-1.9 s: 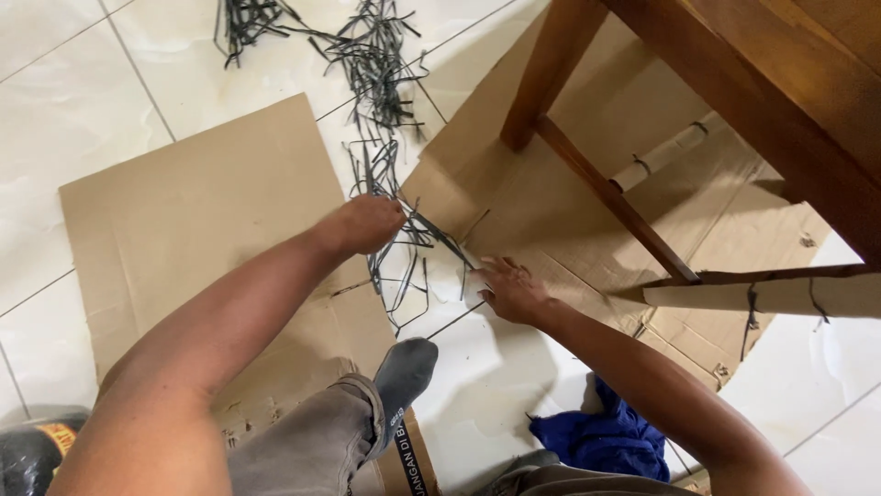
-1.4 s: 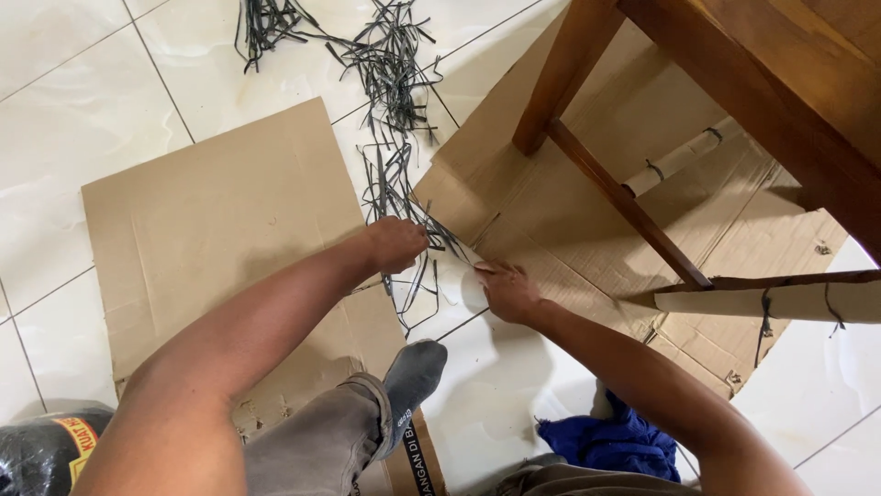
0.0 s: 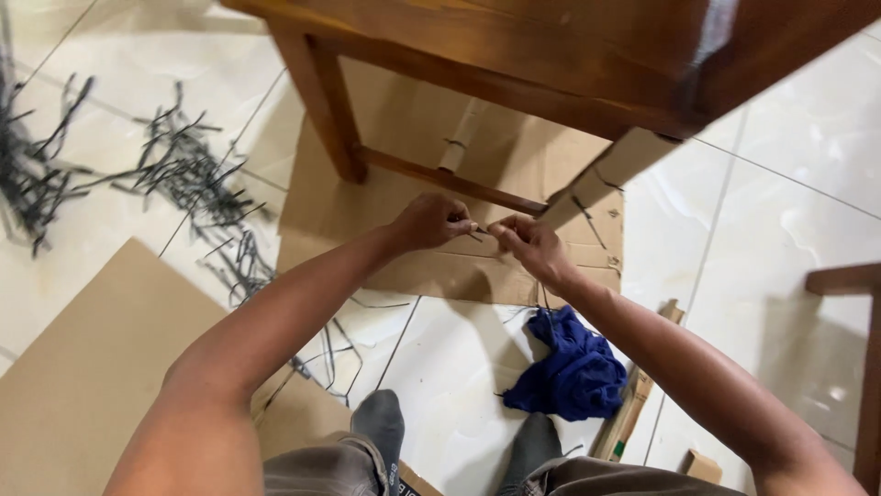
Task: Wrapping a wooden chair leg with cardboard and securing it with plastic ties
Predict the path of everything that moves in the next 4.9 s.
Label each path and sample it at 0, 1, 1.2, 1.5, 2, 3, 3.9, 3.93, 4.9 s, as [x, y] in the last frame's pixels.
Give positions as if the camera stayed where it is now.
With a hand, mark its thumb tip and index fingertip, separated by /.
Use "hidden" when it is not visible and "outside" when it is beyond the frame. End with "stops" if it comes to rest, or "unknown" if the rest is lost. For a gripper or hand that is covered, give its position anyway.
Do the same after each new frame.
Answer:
black plastic tie: [485, 231] [569, 214] [565, 211] [570, 215] [554, 218] [543, 241] [546, 237] stops
left hand: [468, 228]/[465, 231] [520, 242]/[516, 238] [530, 232]/[550, 200] [550, 220]/[566, 195] [531, 224]/[529, 223] [542, 244]/[540, 245] [539, 242]/[539, 236] [539, 242]/[540, 236] [540, 240]/[540, 243]
right hand: [497, 227]/[492, 231] [585, 207]/[579, 209] [574, 209]/[572, 212] [575, 213]/[570, 215] [573, 222]/[564, 224] [546, 265]/[546, 262] [557, 246]/[551, 238] [557, 247]/[551, 239] [554, 242]/[546, 233]

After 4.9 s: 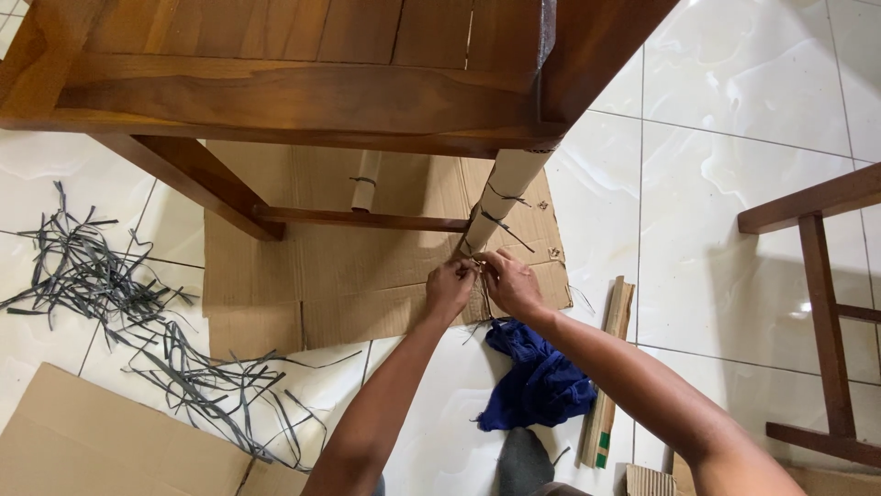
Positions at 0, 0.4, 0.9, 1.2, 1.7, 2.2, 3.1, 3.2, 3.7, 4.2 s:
left hand: [472, 268]/[474, 270] [468, 259]/[467, 263] [474, 256]/[475, 259] [476, 268]/[473, 257] [469, 265]/[464, 267] [459, 252]/[454, 257] [465, 257]/[472, 263] [465, 252]/[470, 258] [470, 267]/[475, 258] [482, 269]/[483, 265]
right hand: [484, 270]/[474, 262] [479, 265]/[477, 264] [483, 262]/[480, 261] [487, 268]/[480, 263] [487, 270]/[481, 261] [505, 247]/[505, 246] [502, 252]/[496, 257] [498, 243]/[494, 253] [498, 269]/[491, 269] [485, 280]/[481, 280]

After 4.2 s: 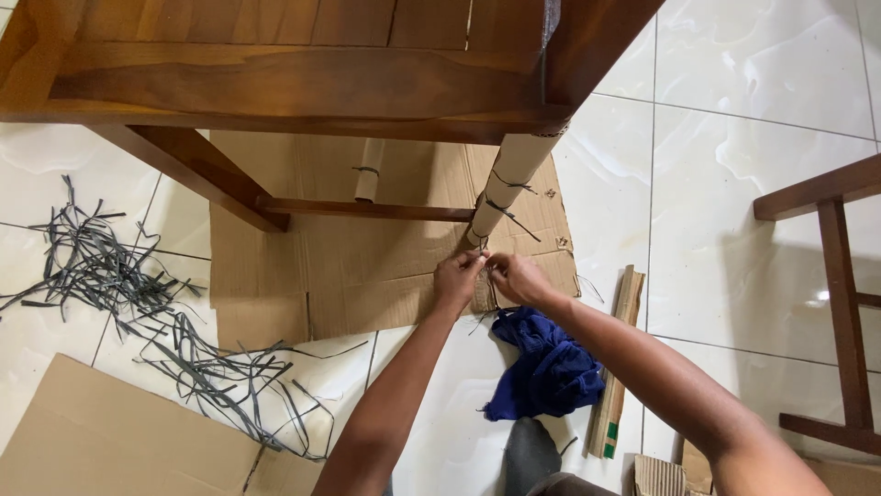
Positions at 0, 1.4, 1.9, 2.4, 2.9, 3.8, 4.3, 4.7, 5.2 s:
left hand: [486, 262]/[487, 258] [456, 242]/[462, 248] [475, 243]/[476, 252] [478, 246]/[479, 249] [482, 252]/[479, 249] [469, 245]/[469, 245] [469, 245]/[468, 245] [465, 243]/[463, 244] [392, 250]/[394, 245]
right hand: [489, 273]/[485, 273] [482, 250]/[481, 248] [486, 249]/[486, 246] [489, 250]/[484, 246] [487, 253]/[483, 248] [500, 240]/[498, 240] [503, 243]/[510, 246] [510, 244]/[515, 245] [515, 207]/[513, 196]

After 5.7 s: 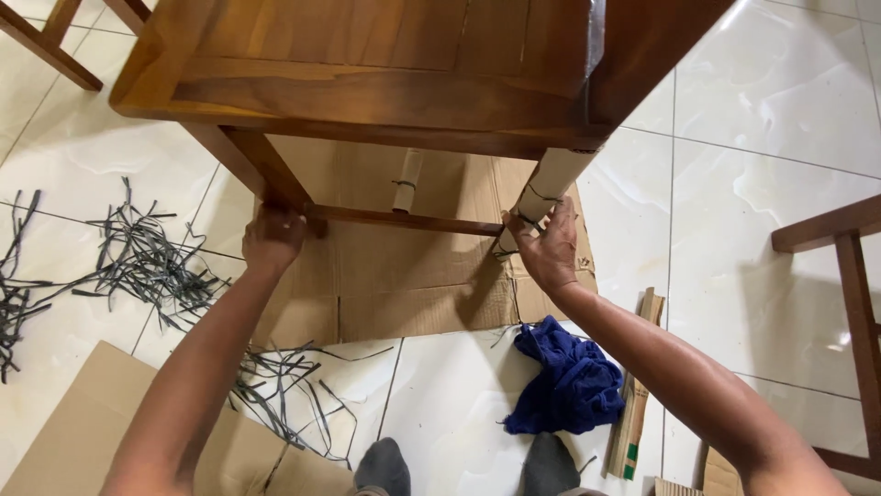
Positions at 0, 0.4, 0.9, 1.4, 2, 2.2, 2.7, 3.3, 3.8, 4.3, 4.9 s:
wooden chair: [413, 90] [406, 94] [405, 104] [402, 125] [400, 97] [386, 126] stops
large creased cardboard sheet: [413, 241] [413, 241] [416, 248] [422, 267] [425, 239] [417, 230] stops
left hand: [299, 220]/[291, 229] [310, 193]/[259, 183] [306, 225]/[272, 214] [319, 278]/[284, 264] [350, 255]/[315, 252] [371, 311]/[356, 303] [398, 332]/[405, 332] [307, 394]/[308, 383] [285, 402]/[279, 404] [354, 345]/[362, 334] [531, 318]/[535, 310]
right hand: [499, 219]/[535, 198] [508, 212]/[514, 218] [518, 209]/[524, 207] [532, 213]/[539, 214] [542, 163]/[555, 162] [537, 197]/[546, 194] [470, 304]/[470, 295] [391, 328]/[398, 322] [380, 328]/[394, 326] [492, 287]/[491, 285] [674, 344]/[673, 338]

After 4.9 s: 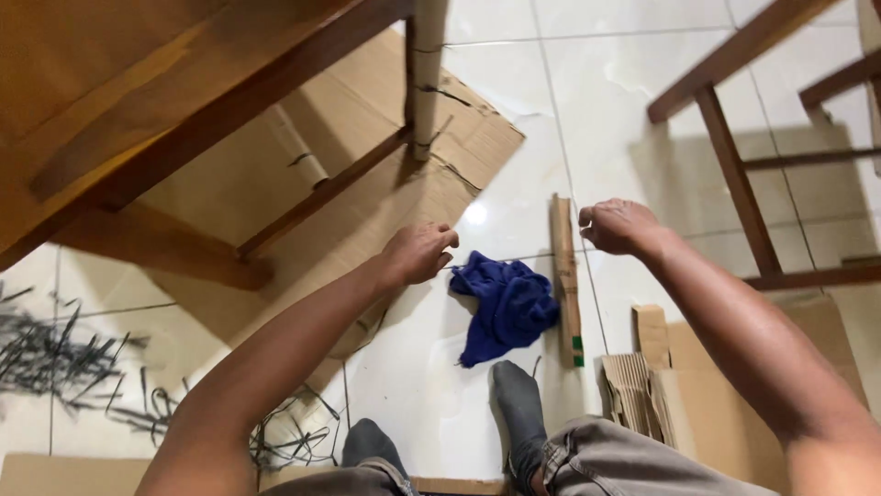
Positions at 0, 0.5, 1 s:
folded cardboard strip with green mark: [566, 281] [561, 276] [452, 205]
left hand: [447, 256]/[449, 247] [440, 268]/[443, 260] [369, 243]/[373, 222]
right hand: [582, 235]/[581, 230] [551, 303]/[549, 296] [477, 212]/[466, 211]

